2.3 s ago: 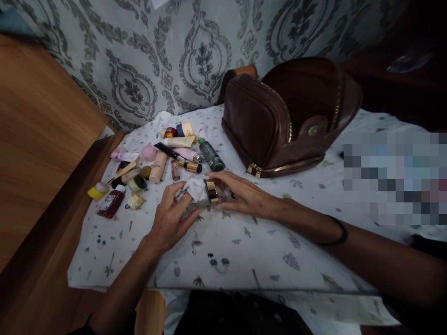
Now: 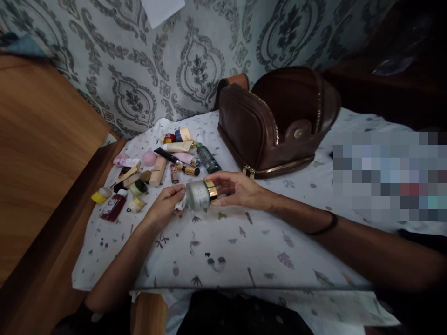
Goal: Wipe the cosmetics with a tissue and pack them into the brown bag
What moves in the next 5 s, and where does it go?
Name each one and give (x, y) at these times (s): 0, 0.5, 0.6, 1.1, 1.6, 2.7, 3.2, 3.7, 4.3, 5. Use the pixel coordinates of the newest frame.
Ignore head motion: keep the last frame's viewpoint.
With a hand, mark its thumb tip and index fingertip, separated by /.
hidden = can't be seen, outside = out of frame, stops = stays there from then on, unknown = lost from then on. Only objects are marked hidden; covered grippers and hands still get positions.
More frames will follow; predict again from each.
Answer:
white tissue: (182, 202) (194, 209) (190, 206) (182, 185) (182, 190) (195, 201) (192, 201) (187, 201) hidden hidden
frosted jar with gold lid: (201, 194) (204, 180) (205, 179) (203, 198) (204, 185) (273, 109) hidden hidden hidden hidden
left hand: (192, 191)/(192, 194) (197, 198)/(200, 203) (192, 195)/(194, 200) (182, 183)/(182, 189) (183, 194)/(185, 201) (200, 190)/(197, 196) (200, 190)/(196, 197) (190, 189)/(191, 193) (153, 147)/(153, 148) (151, 153)/(147, 153)
right hand: (213, 207)/(203, 183) (211, 196)/(210, 172) (213, 194)/(211, 171) (214, 208)/(204, 185) (214, 194)/(206, 174) (278, 119)/(274, 115) unknown

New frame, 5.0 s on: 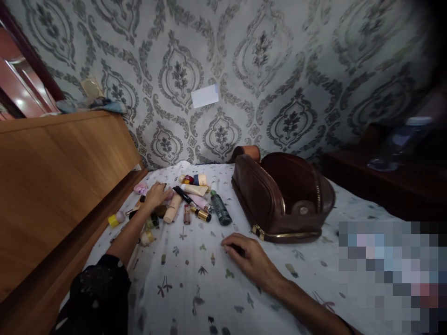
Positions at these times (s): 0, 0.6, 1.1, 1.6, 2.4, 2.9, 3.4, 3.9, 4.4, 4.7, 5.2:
small jar with yellow lid: (116, 219) (116, 219) (116, 219) (116, 219) (116, 219) (116, 219) (116, 219) (116, 219) (116, 219) (116, 203) (144, 243)
left hand: (170, 188)/(166, 187) (192, 180)/(192, 175) (186, 182)/(185, 178) unknown
right hand: (226, 245)/(221, 248) (228, 247)/(222, 250) (229, 250)/(221, 251) (234, 244)/(226, 247) (317, 246)/(302, 231) (308, 237)/(297, 223) (226, 232)/(218, 231) (214, 238)/(211, 239) (213, 240)/(210, 242) (213, 240)/(209, 242) (216, 243)/(208, 244)

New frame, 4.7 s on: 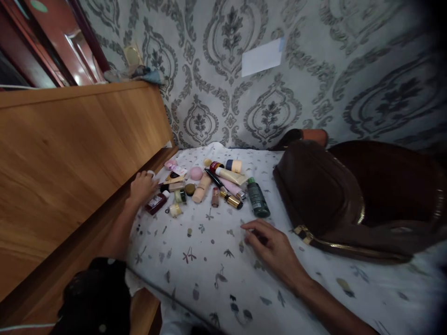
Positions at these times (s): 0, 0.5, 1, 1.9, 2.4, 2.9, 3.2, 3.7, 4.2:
white tissue: hidden hidden (195, 215) (204, 223) (218, 222) (248, 222) (252, 219) (231, 216) (239, 219)
small jar with yellow lid: (149, 175) (173, 215) (218, 293) (213, 236) (235, 234) (253, 237) (253, 237) (238, 230) (244, 237)
left hand: (159, 179)/(156, 179) (166, 175)/(163, 178) (195, 219)/(196, 217) (215, 230)/(214, 220) (220, 208)/(221, 211) (241, 240)/(248, 235) (244, 231)/(249, 226) (235, 212)/(229, 225) (237, 214)/(229, 228)
right hand: (246, 230)/(240, 230) (248, 233)/(239, 231) (214, 303)/(209, 278) (217, 252)/(216, 230) (239, 248)/(240, 224) (244, 242)/(250, 223) (244, 242)/(244, 225) (244, 240)/(247, 224) (239, 244)/(240, 228)

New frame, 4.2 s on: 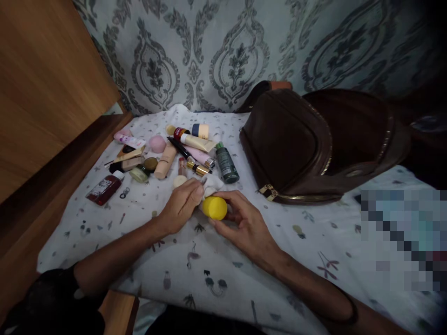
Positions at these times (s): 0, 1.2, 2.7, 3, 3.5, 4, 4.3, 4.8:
white tissue: (208, 190) (201, 204) (211, 205) (215, 208) (205, 201) (206, 202) (210, 199) (203, 193)
small jar with yellow lid: (214, 207) (223, 191) (232, 191) (232, 192) (225, 199) (224, 196) (227, 198) (214, 209)
left hand: (205, 185)/(198, 203) (209, 190)/(204, 209) (213, 203)/(210, 200) (212, 207)/(216, 200) (204, 195)/(210, 189) (203, 197)/(209, 190) (204, 207)/(219, 203) (200, 195)/(216, 195)
right hand: (210, 218)/(210, 199) (221, 203)/(229, 185) (227, 199)/(230, 187) (221, 204)/(231, 188) (214, 219)/(228, 193) (215, 211)/(223, 193) (213, 210)/(221, 193) (208, 219)/(209, 199)

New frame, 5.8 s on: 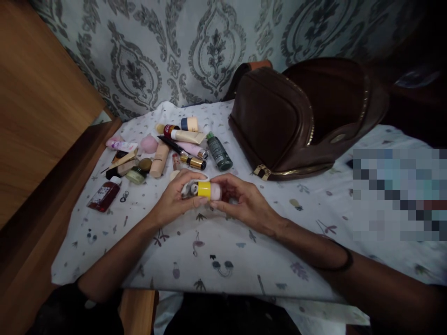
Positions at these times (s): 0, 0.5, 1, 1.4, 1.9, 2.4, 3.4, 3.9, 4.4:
white tissue: (191, 188) (202, 186) (194, 177) (198, 184) (199, 193) (244, 204) hidden hidden hidden
small jar with yellow lid: (209, 191) (217, 186) (211, 187) (218, 184) (224, 182) (278, 168) hidden hidden hidden
left hand: (209, 199)/(207, 181) (208, 198)/(210, 196) (198, 185)/(203, 179) (203, 193)/(207, 186) (204, 196)/(202, 178) (269, 201)/(257, 194) (302, 197)/(322, 161) (298, 198)/(319, 163) (287, 203)/(308, 166)
right hand: (209, 204)/(209, 185) (211, 192)/(214, 184) (212, 200)/(215, 181) (209, 203)/(210, 180) (219, 200)/(214, 175) (268, 187)/(266, 151) (328, 141)/(318, 144) (319, 141)/(312, 145) (302, 138)/(292, 134)

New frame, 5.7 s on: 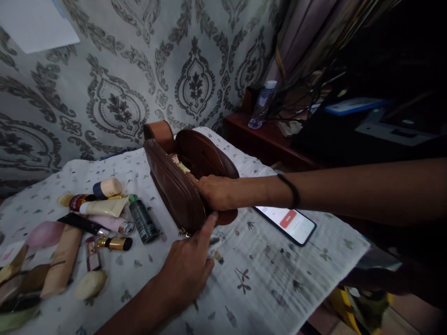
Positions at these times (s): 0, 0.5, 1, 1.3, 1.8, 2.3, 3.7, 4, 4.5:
white tissue: hidden hidden hidden hidden hidden hidden (124, 293) (124, 290) (123, 283)
dark green bottle: (142, 220) (142, 220) (142, 220) (142, 220) (143, 218) (142, 216) (111, 266) (115, 261) (123, 252)
left hand: (207, 254)/(213, 214) (209, 253)/(216, 214) (185, 274)/(199, 248) (146, 287)/(151, 277) (140, 294)/(137, 302) (125, 276)/(128, 270) (123, 283)/(127, 280) (125, 282)/(129, 278) (126, 277)/(127, 274)
right hand: (204, 203)/(187, 177) (233, 196)/(233, 204) (229, 214)/(209, 221) (191, 281)/(169, 289) (140, 240)/(134, 222) (141, 235)/(133, 223) (133, 276)/(103, 274) (133, 270)/(106, 272) (131, 260)/(120, 250)

